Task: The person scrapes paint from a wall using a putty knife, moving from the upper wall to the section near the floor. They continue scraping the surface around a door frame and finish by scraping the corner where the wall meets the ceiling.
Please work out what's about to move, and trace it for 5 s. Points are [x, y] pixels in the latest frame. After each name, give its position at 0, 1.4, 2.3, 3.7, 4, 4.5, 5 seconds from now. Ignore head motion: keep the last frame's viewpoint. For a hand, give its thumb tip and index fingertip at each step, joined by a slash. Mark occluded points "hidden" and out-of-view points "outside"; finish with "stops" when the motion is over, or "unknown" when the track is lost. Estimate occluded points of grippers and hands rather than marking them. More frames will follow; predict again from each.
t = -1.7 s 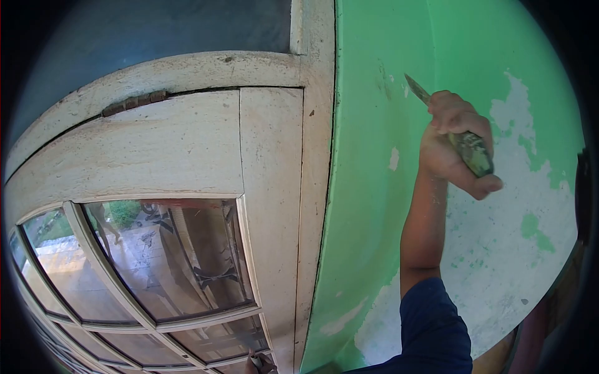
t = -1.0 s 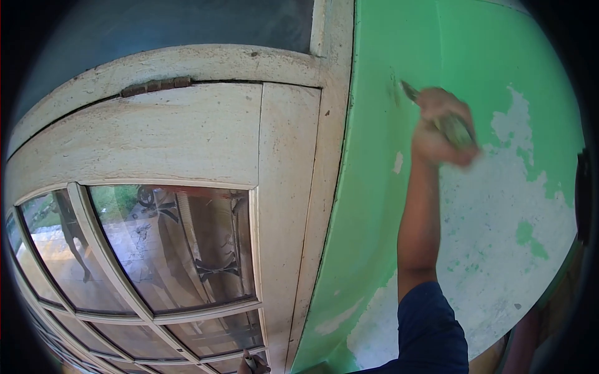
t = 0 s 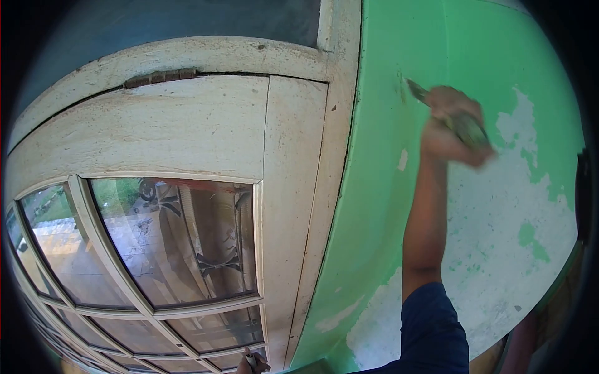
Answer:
putty knife with green paint-stained handle: [449, 116] [445, 100] [436, 114] [366, 352] [374, 361] outside [394, 361]
small narrow metal scraper: [251, 360] [257, 364] [256, 369] outside outside outside [349, 370]
left hand: [247, 349]/[262, 359] [251, 350]/[268, 363] [253, 358]/[267, 366] outside [336, 369]/[336, 373] [349, 367]/[352, 370] [351, 360]/[354, 364]
right hand: [494, 167]/[447, 105] [499, 133]/[443, 89] [480, 161]/[431, 102] [384, 338]/[366, 341] [391, 351]/[387, 352] outside [405, 359]/[401, 356]

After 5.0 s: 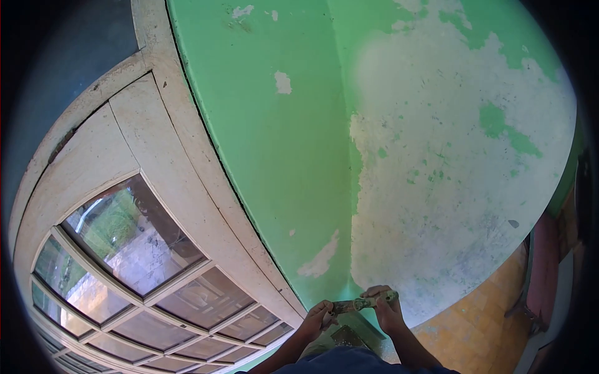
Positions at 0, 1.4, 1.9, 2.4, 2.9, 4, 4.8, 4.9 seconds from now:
putty knife with green paint-stained handle: [363, 303] [187, 60] [210, 50] [206, 33] [197, 36] [225, 8] [220, 6] [217, 5]
small narrow metal scraper: [328, 316] hidden hidden hidden hidden [224, 291] stops
left hand: [328, 304]/[333, 308] [233, 280]/[244, 278] [226, 276]/[239, 275] [235, 281]/[246, 281] stops
right hand: [375, 299]/[372, 295] [200, 79]/[192, 70] [222, 81]/[206, 67] [202, 20]/[217, 34] [214, 24]/[195, 43] outside/[218, 10] outside/[220, 5] outside/[204, 4]

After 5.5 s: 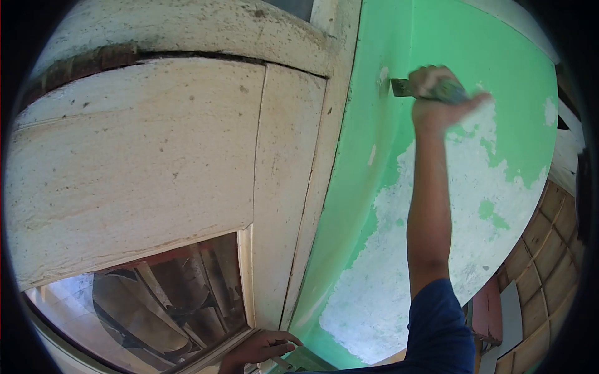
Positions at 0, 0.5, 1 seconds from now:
putty knife with green paint-stained handle: [429, 89] [429, 90] [343, 307]
right hand: [489, 103]/[428, 87] [496, 109]/[432, 87] [345, 295]/[340, 311]

